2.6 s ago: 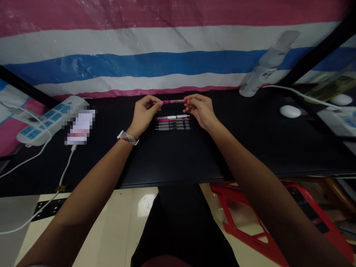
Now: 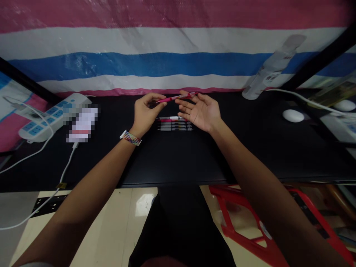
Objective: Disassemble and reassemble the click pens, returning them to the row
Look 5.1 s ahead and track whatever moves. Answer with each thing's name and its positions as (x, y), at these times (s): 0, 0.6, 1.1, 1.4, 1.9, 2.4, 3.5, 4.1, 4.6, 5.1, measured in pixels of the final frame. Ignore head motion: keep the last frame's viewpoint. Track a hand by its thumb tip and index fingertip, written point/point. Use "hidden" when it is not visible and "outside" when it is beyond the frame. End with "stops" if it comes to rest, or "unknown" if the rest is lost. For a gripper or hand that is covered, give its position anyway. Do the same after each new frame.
pink and clear click pen: (176, 97) (178, 100) (178, 98) (178, 98) (178, 96) (179, 96) (179, 97) (179, 97) (180, 97) (177, 105)
right hand: (192, 87)/(184, 94) (198, 89)/(188, 92) (199, 88)/(190, 90) (199, 88)/(189, 90) (196, 87)/(186, 89) (197, 87)/(186, 88) (198, 87)/(188, 88) (198, 87)/(188, 88) (197, 85)/(186, 91) (188, 102)/(186, 102)

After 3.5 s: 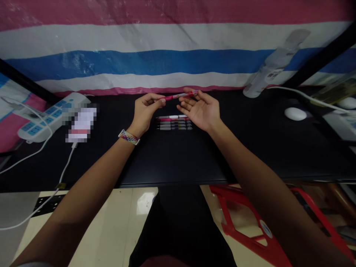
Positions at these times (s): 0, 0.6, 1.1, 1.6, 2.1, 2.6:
pink and clear click pen: (178, 96) (179, 96) (179, 95) (177, 103) (175, 113) (175, 114)
left hand: (166, 99)/(163, 99) (167, 101)/(165, 100) (166, 100)/(165, 100) (165, 105)/(165, 103) (163, 112)/(165, 114) (163, 113)/(166, 114)
right hand: (198, 85)/(187, 87) (198, 85)/(187, 87) (197, 83)/(186, 89) (188, 100)/(186, 101) (186, 111)/(183, 113) (185, 111)/(183, 113)

